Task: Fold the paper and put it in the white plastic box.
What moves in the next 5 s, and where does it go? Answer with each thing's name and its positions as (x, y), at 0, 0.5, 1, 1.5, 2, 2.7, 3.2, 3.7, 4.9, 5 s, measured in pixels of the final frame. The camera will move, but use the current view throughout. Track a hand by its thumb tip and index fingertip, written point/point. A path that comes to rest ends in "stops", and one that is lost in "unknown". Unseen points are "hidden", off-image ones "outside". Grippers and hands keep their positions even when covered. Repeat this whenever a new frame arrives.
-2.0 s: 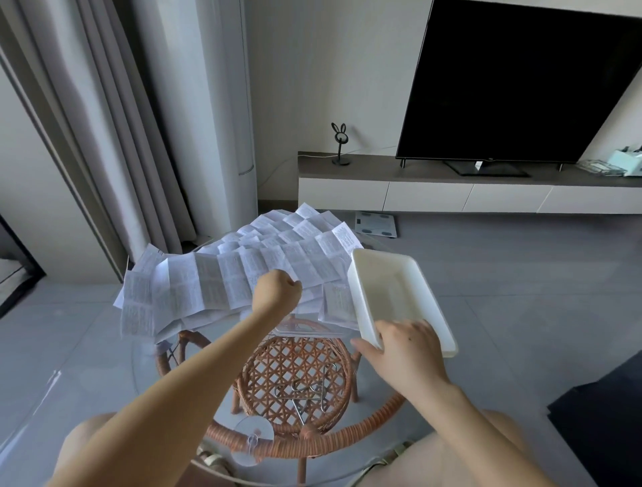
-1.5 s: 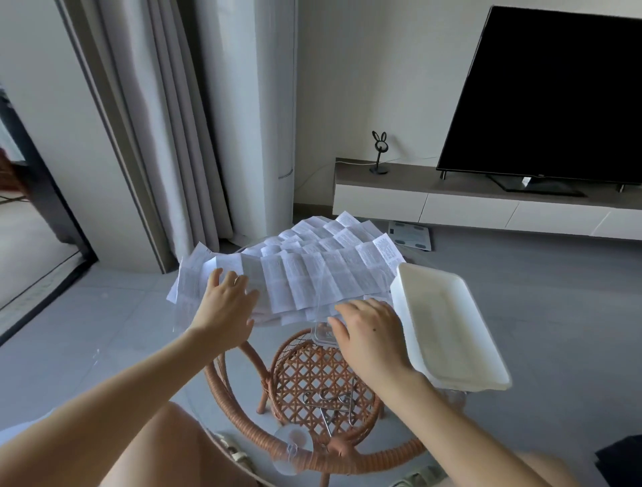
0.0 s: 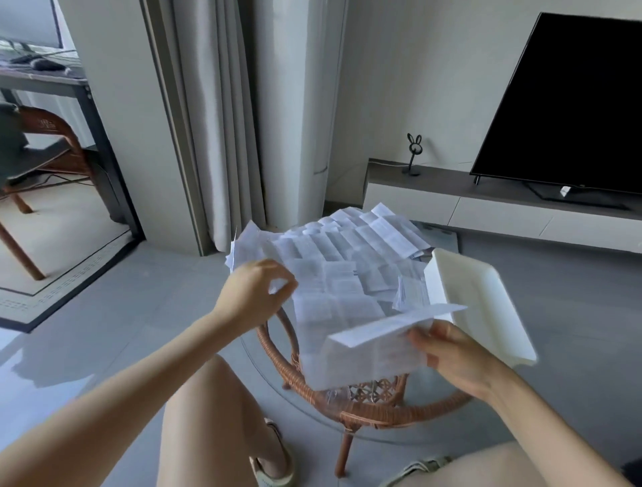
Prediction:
printed paper leaflet: (351, 326) (376, 372) (357, 377) (357, 379) (351, 377) (350, 378) (350, 375) (345, 373) (372, 347) (372, 346)
left hand: (293, 280)/(294, 277) (331, 380)/(327, 328) (300, 331)/(297, 314) (309, 325)/(294, 326) (299, 326)/(289, 323) (322, 299)/(312, 303) (332, 300)/(328, 302) (342, 296)/(335, 299) (316, 292)/(315, 294) (316, 291)/(315, 294)
right hand: (408, 341)/(389, 336) (401, 340)/(410, 353) (367, 335)/(390, 333) (360, 333)/(386, 336) (347, 332)/(381, 334) (346, 326)/(378, 334) (348, 322)/(373, 318) (352, 291)/(352, 298) (385, 270)/(391, 273) (385, 270)/(390, 272)

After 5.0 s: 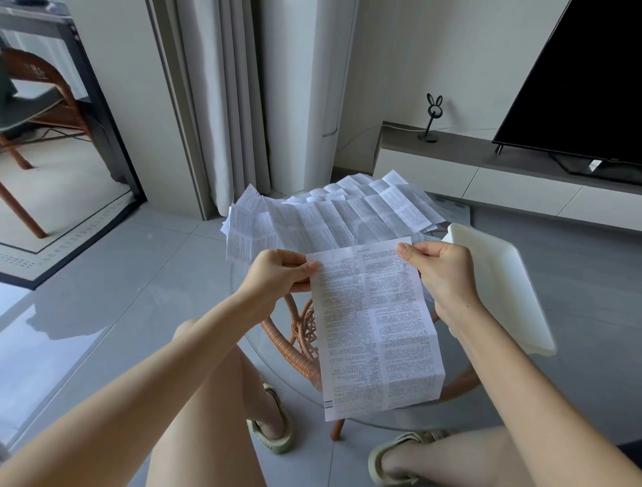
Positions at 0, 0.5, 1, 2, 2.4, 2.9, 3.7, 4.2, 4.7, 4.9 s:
printed paper leaflet: (375, 327) (369, 338) (360, 347) (357, 344) (355, 344) (355, 345) (358, 349) (355, 348) (361, 352) (361, 354)
left hand: (318, 265)/(316, 267) (314, 289)/(307, 292) (320, 354)/(357, 347) (315, 360)/(355, 349) (330, 349)/(358, 348) (332, 348)/(363, 348) (317, 342)/(356, 360) (315, 347)/(352, 363) (310, 342)/(350, 364) (310, 340)/(345, 363)
right hand: (395, 245)/(400, 247) (334, 261)/(340, 265) (299, 281)/(299, 277) (387, 350)/(401, 335) (373, 330)/(373, 318) (421, 361)/(422, 343) (373, 360)/(373, 345) (374, 400)/(359, 366) (426, 419)/(410, 405) (418, 411)/(403, 378)

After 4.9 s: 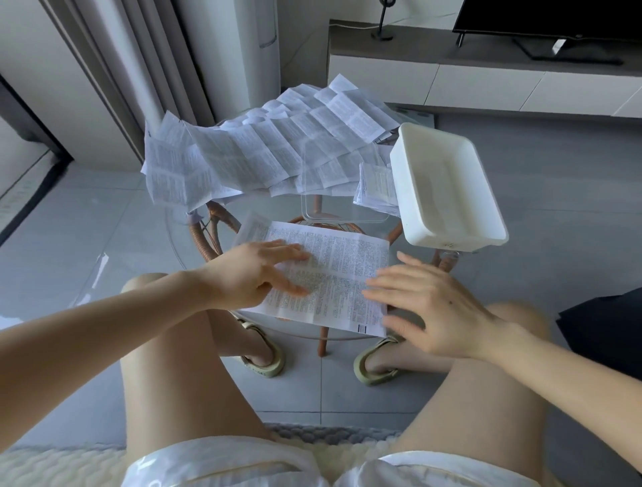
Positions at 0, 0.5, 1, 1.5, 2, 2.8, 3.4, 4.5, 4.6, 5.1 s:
printed paper leaflet: (319, 277) (308, 272) (285, 274) (285, 273) (280, 269) (293, 270) (332, 283) (335, 272) stops
left hand: (267, 274)/(305, 289) (263, 265)/(293, 280) (310, 310)/(312, 264) (292, 365)/(318, 277) (321, 332)/(336, 314) (309, 323)/(327, 318) (280, 315)/(288, 306) (317, 284)/(329, 270) stops
right hand: (377, 319)/(362, 292) (327, 330)/(332, 328) (334, 279)/(325, 264) (328, 320)/(314, 265) (341, 306)/(321, 271) (357, 330)/(342, 288) (363, 275)/(384, 281) (352, 247)/(360, 245) (353, 246)/(361, 244) (349, 242)/(352, 234)

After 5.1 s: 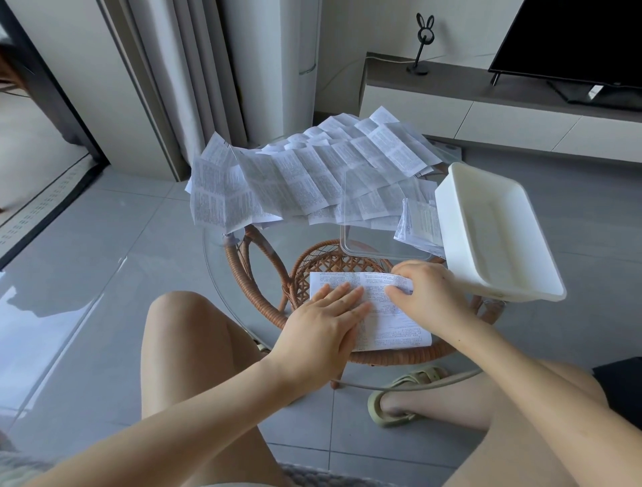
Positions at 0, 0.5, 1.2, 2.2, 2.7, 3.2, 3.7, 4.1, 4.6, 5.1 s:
printed paper leaflet: (370, 310) (370, 309) (366, 305) (370, 317) (363, 313) (358, 318) (357, 349) (356, 333) (351, 323) (354, 319)
left hand: (355, 321)/(366, 304) (354, 322)/(365, 303) (363, 331)/(365, 298) (343, 348)/(361, 299) (321, 344)/(344, 310) (360, 398)/(368, 354) (332, 368)/(337, 351) (330, 351)/(316, 352) (315, 320)/(304, 337) (316, 321)/(308, 335)
right hand: (389, 279)/(391, 271) (386, 279)/(395, 278) (374, 329)/(396, 284) (421, 337)/(428, 297) (409, 323)/(402, 295) (373, 343)/(383, 325) (384, 401)/(372, 378) (387, 346)/(396, 355) (383, 319)/(397, 333) (390, 316)/(411, 333)

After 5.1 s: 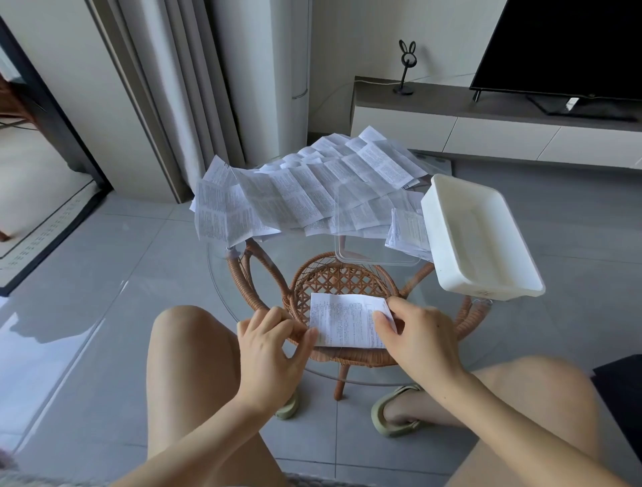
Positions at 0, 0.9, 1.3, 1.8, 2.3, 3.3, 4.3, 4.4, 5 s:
white plastic box: (480, 238) (480, 238) (480, 238) (480, 238) (480, 238) (480, 238) (486, 232) (486, 230) (508, 212)
printed paper leaflet: (349, 320) (350, 322) (347, 325) (353, 325) (354, 325) (361, 328) (404, 232) (428, 186) (426, 228)
left hand: (314, 324)/(307, 337) (321, 331)/(312, 344) (319, 339)/(305, 345) (327, 339)/(348, 317) (329, 335)/(350, 308) (327, 337)/(337, 310) (376, 220)/(371, 217) (396, 185)/(390, 189) (398, 223)/(393, 227)
right hand: (383, 316)/(402, 331) (381, 323)/(399, 329) (379, 322)/(398, 331) (381, 322)/(401, 331) (384, 315)/(385, 295) (397, 330)/(390, 304) (460, 273)/(467, 268) (463, 265)/(468, 261) (527, 226)/(518, 231)

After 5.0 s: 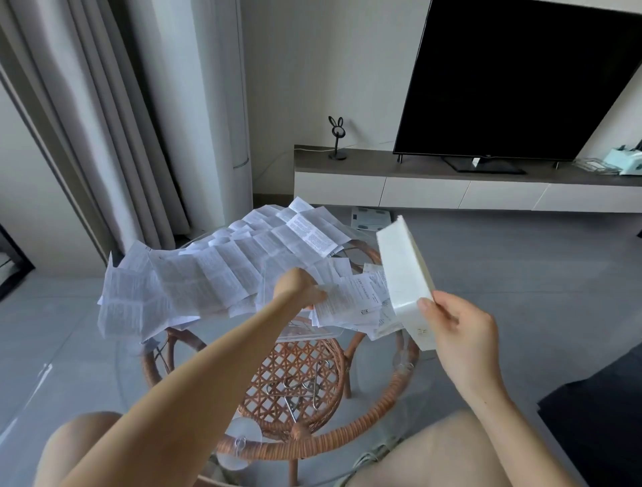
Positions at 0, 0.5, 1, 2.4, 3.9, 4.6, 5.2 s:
white plastic box: (408, 281) (387, 295) stops
printed paper leaflet: (343, 299) (327, 299) stops
printed paper leaflet: (231, 265) (231, 265) (231, 265) (236, 370) (282, 433) (277, 438) (273, 438)
left hand: (321, 294)/(316, 299) (308, 276)/(305, 282) (224, 301)/(231, 284) (197, 355)/(212, 342) (199, 397)/(193, 374) (200, 397)/(189, 376) (191, 389)/(185, 378)
right hand: (419, 298)/(413, 302) (352, 362)/(360, 357) (361, 310)/(380, 303) (295, 409)/(275, 375) (243, 374)/(262, 373) (249, 374)/(265, 375) (246, 369)/(266, 373)

